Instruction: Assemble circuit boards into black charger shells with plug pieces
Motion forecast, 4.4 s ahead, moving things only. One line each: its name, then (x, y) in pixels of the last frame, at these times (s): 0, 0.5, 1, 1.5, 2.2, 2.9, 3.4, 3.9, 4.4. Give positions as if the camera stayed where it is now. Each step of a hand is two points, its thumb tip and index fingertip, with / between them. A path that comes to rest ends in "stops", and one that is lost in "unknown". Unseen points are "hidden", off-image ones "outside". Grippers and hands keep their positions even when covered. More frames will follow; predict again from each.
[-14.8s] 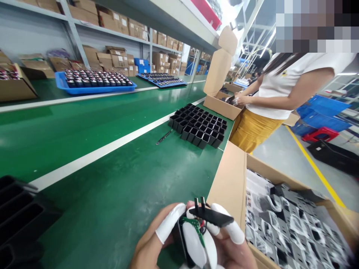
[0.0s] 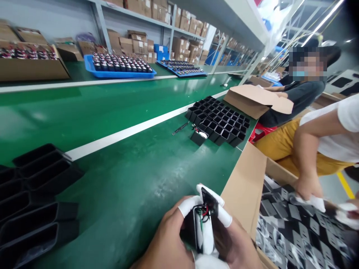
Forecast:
black charger shell: (191, 228) (190, 226) (190, 228) (190, 227) (190, 227) (190, 228) (189, 227) (188, 227) (183, 219)
circuit board with white pad and plug piece: (205, 229) (216, 235) (209, 235) (207, 234) (207, 234) (208, 234) (206, 234) (201, 231) (193, 216)
left hand: (207, 232)/(205, 200) (206, 248)/(200, 202) (208, 252)/(205, 203) (207, 246)/(207, 202) (212, 248)/(211, 206) (208, 228)/(202, 201) (205, 227)/(201, 199) (197, 211)/(199, 199) (188, 223)/(191, 191)
right hand: (205, 216)/(196, 189) outside/(228, 213) (228, 264)/(221, 215) (229, 249)/(218, 214) (222, 260)/(216, 214) (221, 258)/(215, 212) (212, 260)/(215, 213) (199, 260)/(203, 199) (191, 220)/(188, 191)

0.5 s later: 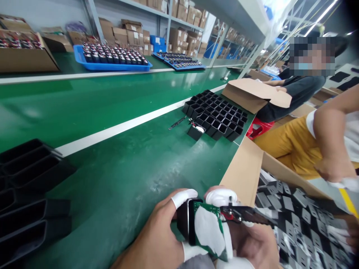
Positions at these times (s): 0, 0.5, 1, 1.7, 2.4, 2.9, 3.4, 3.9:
black charger shell: (186, 220) (186, 222) (185, 222) (185, 222) (185, 222) (185, 221) (183, 221) (179, 213)
circuit board with white pad and plug piece: (211, 229) (204, 229) (202, 228) (202, 228) (203, 228) (201, 228) (197, 225) (189, 210)
left hand: (202, 241)/(196, 196) (204, 245)/(201, 197) (203, 239)/(203, 196) (207, 241)/(207, 200) (203, 221)/(198, 195) (200, 220)/(197, 193) (193, 205)/(196, 194) (184, 217)/(187, 185)
right hand: (232, 267)/(223, 207) (222, 258)/(216, 209) (224, 243)/(213, 209) (217, 254)/(211, 208) (216, 252)/(210, 207) (207, 254)/(210, 208) (193, 253)/(198, 193) (186, 215)/(184, 186)

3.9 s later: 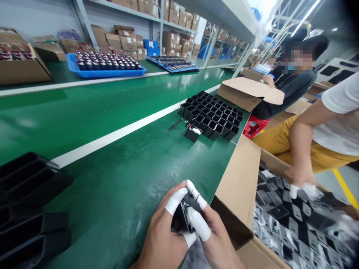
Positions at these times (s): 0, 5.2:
circuit board with white pad and plug piece: (189, 214) (233, 133)
right hand: (186, 220)/(183, 190) (229, 214)/(205, 180)

